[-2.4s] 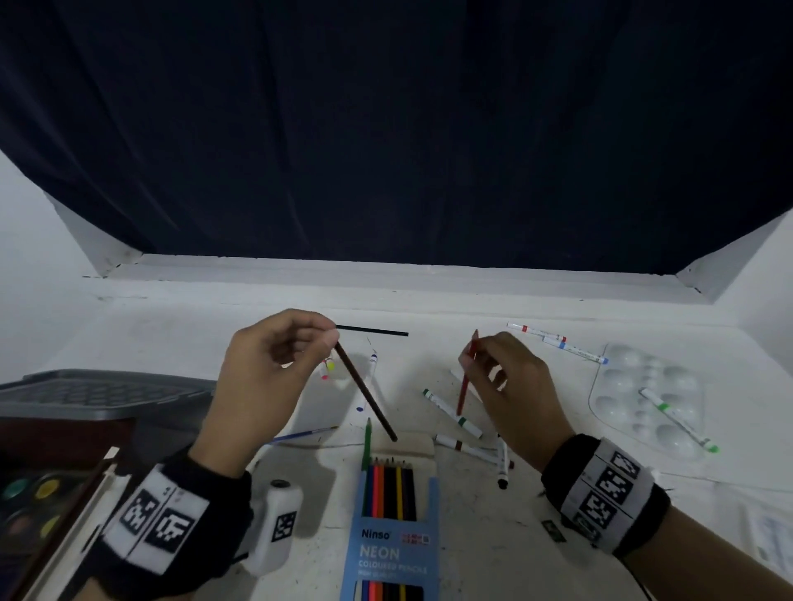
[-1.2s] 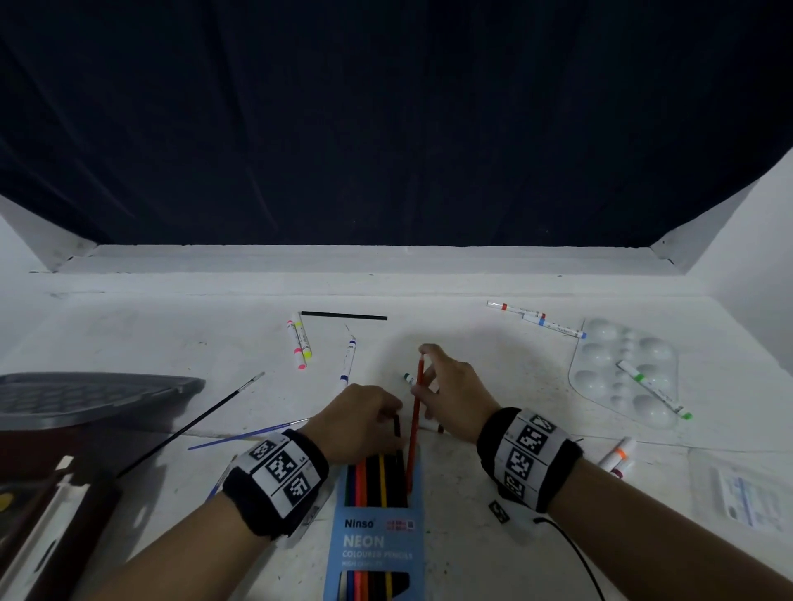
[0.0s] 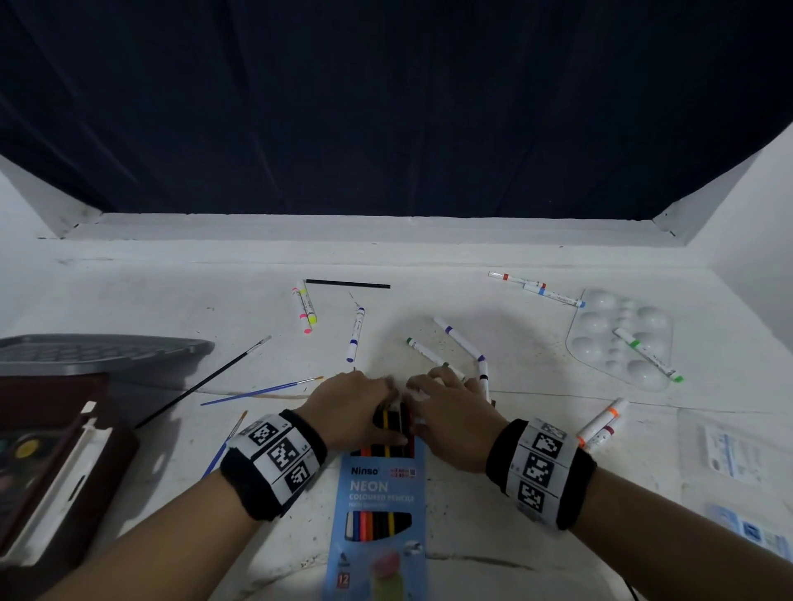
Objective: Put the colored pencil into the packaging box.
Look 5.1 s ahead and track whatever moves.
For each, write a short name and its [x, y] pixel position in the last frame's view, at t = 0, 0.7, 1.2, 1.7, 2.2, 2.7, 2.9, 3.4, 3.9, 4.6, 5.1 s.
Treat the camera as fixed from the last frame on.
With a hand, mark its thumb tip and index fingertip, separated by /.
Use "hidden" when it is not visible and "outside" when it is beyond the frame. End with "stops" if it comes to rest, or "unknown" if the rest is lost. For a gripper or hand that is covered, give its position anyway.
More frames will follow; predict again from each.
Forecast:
blue colored pencil box: [380, 502] [382, 499] [381, 498] [379, 492] [379, 492] [379, 492] [380, 496] [381, 498] [382, 474] [394, 472] [395, 472]
red colored pencil: [410, 436] hidden hidden [399, 421] [399, 421] hidden hidden hidden hidden hidden hidden
black colored pencil: [348, 284] [348, 284] [348, 284] [340, 279] [372, 293] [402, 338] [393, 353] [388, 393] [410, 367] [427, 361] [430, 373]
green colored pencil: [334, 382] [334, 382] [334, 382] [334, 382] [334, 382] [330, 403] [332, 402] [336, 408] [347, 364] [355, 379] [358, 393]
left hand: [407, 439]/[390, 401] [404, 427]/[386, 393] [369, 407]/[390, 388] [309, 407]/[327, 387] [324, 444]/[333, 421] [336, 429]/[340, 404] [343, 418]/[339, 391] [348, 442]/[353, 386] [362, 375]/[361, 342] [360, 350]/[359, 323] [368, 382]/[362, 325]
right hand: [413, 423]/[404, 400] [432, 420]/[410, 413] [409, 323]/[400, 324] [379, 300]/[373, 282] [410, 303]/[402, 308] [402, 391]/[394, 362] [389, 392]/[396, 393] [379, 433]/[398, 391] [399, 393]/[415, 351] [409, 361]/[419, 331] [423, 340]/[416, 324]

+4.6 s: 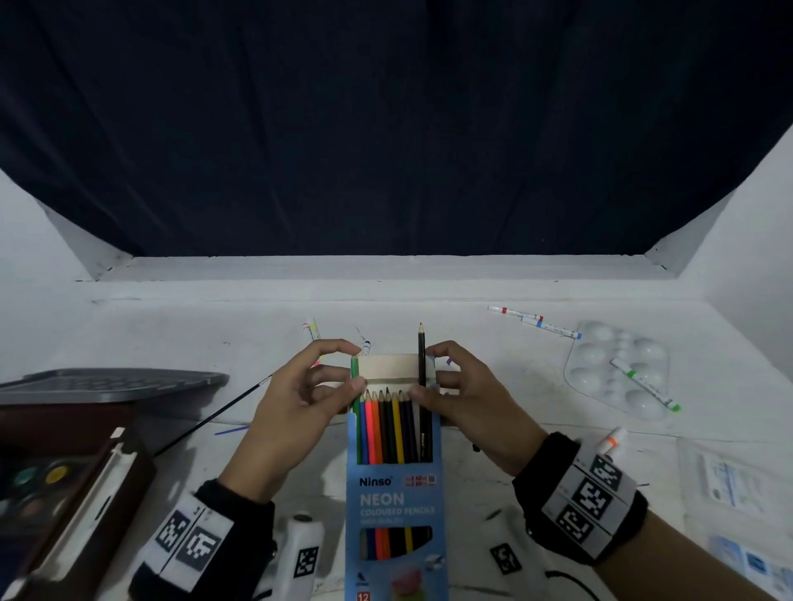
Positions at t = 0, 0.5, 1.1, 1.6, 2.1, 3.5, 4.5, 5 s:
blue colored pencil box: [395, 496] [396, 494] [397, 502] [397, 507] stops
black colored pencil: [423, 387] [425, 397] [425, 418] [422, 424] [417, 431] [417, 443] [426, 449] [421, 445]
green colored pencil: [357, 403] [359, 414] [359, 437] [357, 427] [353, 433] [343, 434] [359, 447] [353, 443]
left hand: [363, 378]/[362, 353] [369, 407]/[364, 355] [369, 409]/[364, 362] [358, 389]/[377, 382] [330, 381]/[371, 378] [341, 395]/[367, 380] [376, 417]/[376, 375] [339, 393]/[360, 378]
right hand: [408, 388]/[417, 360] [420, 368]/[413, 354] [423, 385]/[422, 354] [422, 410]/[423, 359] [418, 427]/[413, 364] [402, 429]/[425, 399] [415, 436]/[416, 408] [427, 412]/[429, 410]

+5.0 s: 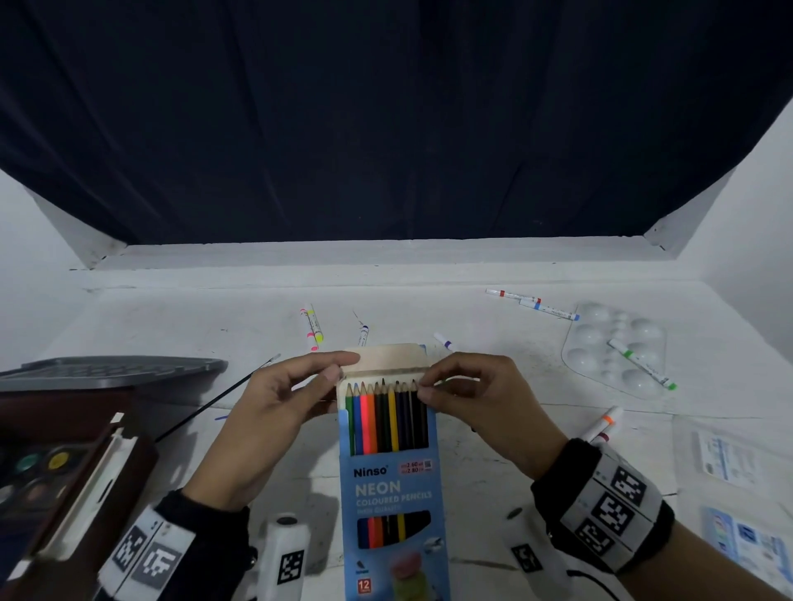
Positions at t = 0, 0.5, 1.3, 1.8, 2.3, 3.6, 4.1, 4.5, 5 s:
blue colored pencil box: [392, 488] [397, 482] [402, 489] [382, 414] [395, 423] [336, 418] [180, 410] [146, 489] [175, 507]
left hand: [336, 375]/[357, 360] [351, 391]/[356, 362] [368, 409]/[372, 385] [338, 382]/[334, 355] [325, 413]/[326, 387] [143, 535]/[160, 471] outside outside outside
right hand: [424, 393]/[426, 391] [413, 384]/[410, 358] [413, 407]/[415, 384] [400, 364]/[397, 348] [384, 388]/[377, 383] [338, 473]/[322, 463] outside outside outside

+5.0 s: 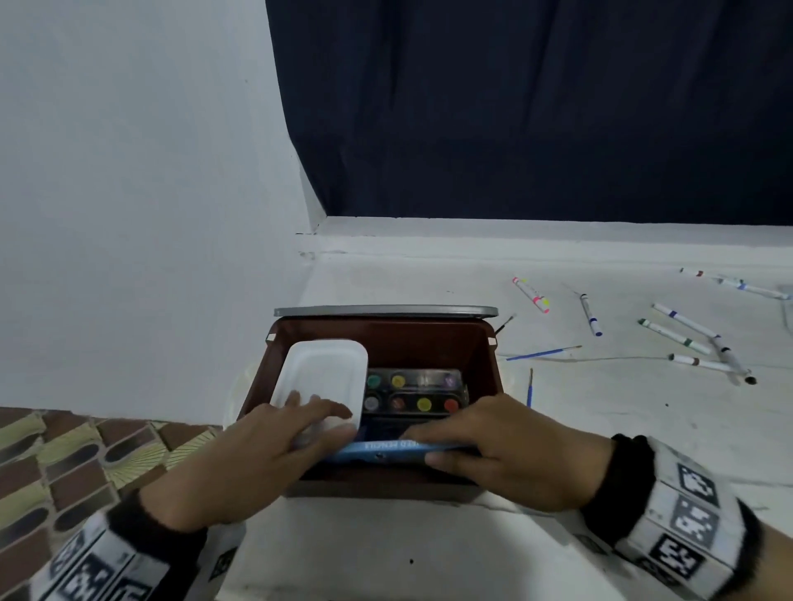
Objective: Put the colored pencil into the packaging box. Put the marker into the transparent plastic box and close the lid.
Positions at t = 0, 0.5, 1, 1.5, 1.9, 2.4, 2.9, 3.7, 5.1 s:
blue colored pencil box: [384, 451] [378, 462] [404, 460] [521, 453] stops
transparent plastic marker case: outside outside outside outside outside outside outside [745, 456] [701, 438]
black marker: hidden hidden hidden [730, 365] [730, 365] [730, 365] [730, 365] [730, 365] [768, 357]
left hand: [352, 428]/[360, 418] [361, 453]/[363, 425] [384, 452]/[383, 417] [651, 414]/[641, 413] [778, 466]/[758, 454] [773, 445]/[756, 442] outside [725, 419]/[718, 425] [680, 350]/[682, 355]
right hand: [423, 452]/[398, 439] [419, 452]/[403, 463] [458, 430]/[439, 442] [766, 411]/[736, 407] outside outside outside outside [784, 366]/[773, 315]

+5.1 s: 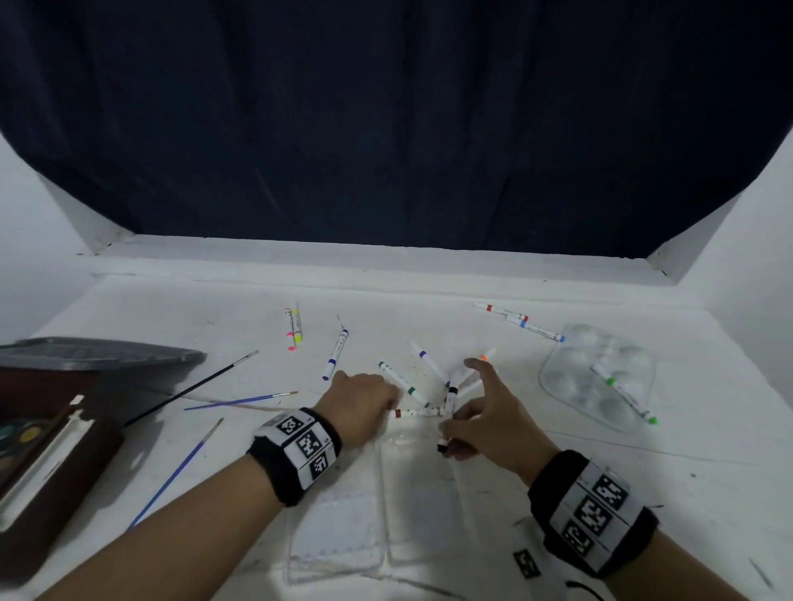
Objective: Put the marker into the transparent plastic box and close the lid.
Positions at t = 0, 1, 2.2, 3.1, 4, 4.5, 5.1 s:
transparent plastic marker case: [382, 502] [382, 502] [360, 508] [374, 507] [375, 488] stops
brown marker: [415, 413] [294, 520] [303, 528] [304, 524] [307, 495] stops
black marker: [447, 415] [336, 493] [310, 528] [313, 501] stops
dark blue marker: [335, 354] [335, 354] [335, 354] [335, 354] [337, 353] [302, 366] [329, 485]
dark green marker: [404, 384] [404, 384] [404, 384] [404, 384] [415, 372] [396, 432] [347, 484]
left hand: [375, 402]/[387, 406] [277, 470]/[282, 464] [301, 551]/[306, 468] [299, 555]/[306, 473] [334, 374]/[338, 365] [298, 353]/[301, 338] [326, 449]/[331, 438]
right hand: [445, 429]/[457, 367] [334, 500]/[327, 445] [294, 556]/[303, 479] [330, 464]/[336, 441] [404, 377]/[406, 375] [392, 415]/[392, 397] [340, 461]/[341, 439]

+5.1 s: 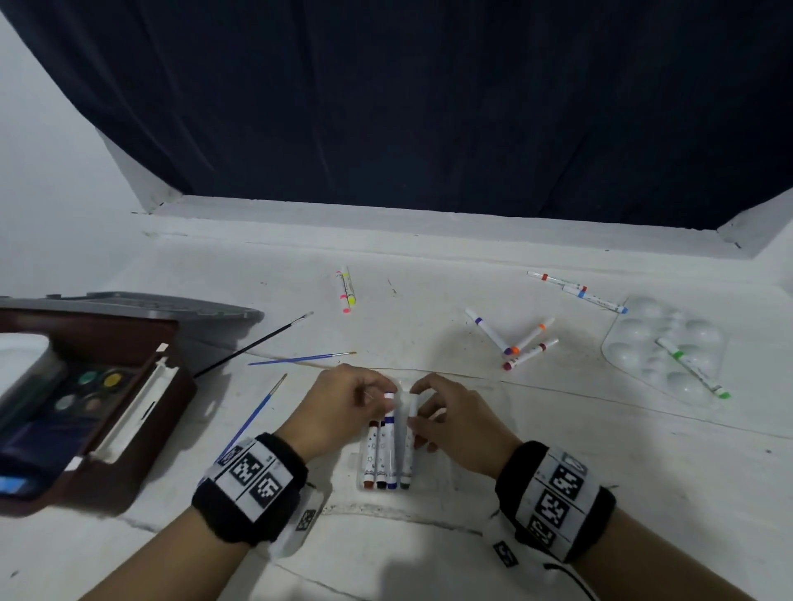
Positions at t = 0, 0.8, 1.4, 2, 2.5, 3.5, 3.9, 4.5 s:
transparent plastic marker case: [436, 452] [428, 439] [426, 438] [435, 456] [446, 449] stops
pink marker: [342, 291] [342, 291] [342, 291] [342, 291] [338, 282] [323, 276] [339, 359] [416, 443]
yellow marker: [349, 286] [349, 286] [349, 286] [349, 286] [349, 286] [383, 301] [429, 341] [442, 444]
left hand: [396, 405]/[402, 395] [400, 470]/[397, 399] [399, 468]/[397, 399] [398, 445]/[394, 400] [345, 298]/[335, 296] [306, 273]/[307, 281] [321, 324]/[335, 320] [418, 408]/[423, 396]
right hand: [411, 418]/[411, 397] [401, 474]/[407, 390] [401, 473]/[411, 405] [399, 447]/[410, 407] [376, 289]/[371, 290] [408, 310]/[401, 314] [433, 371]/[419, 309] [436, 436]/[433, 395]

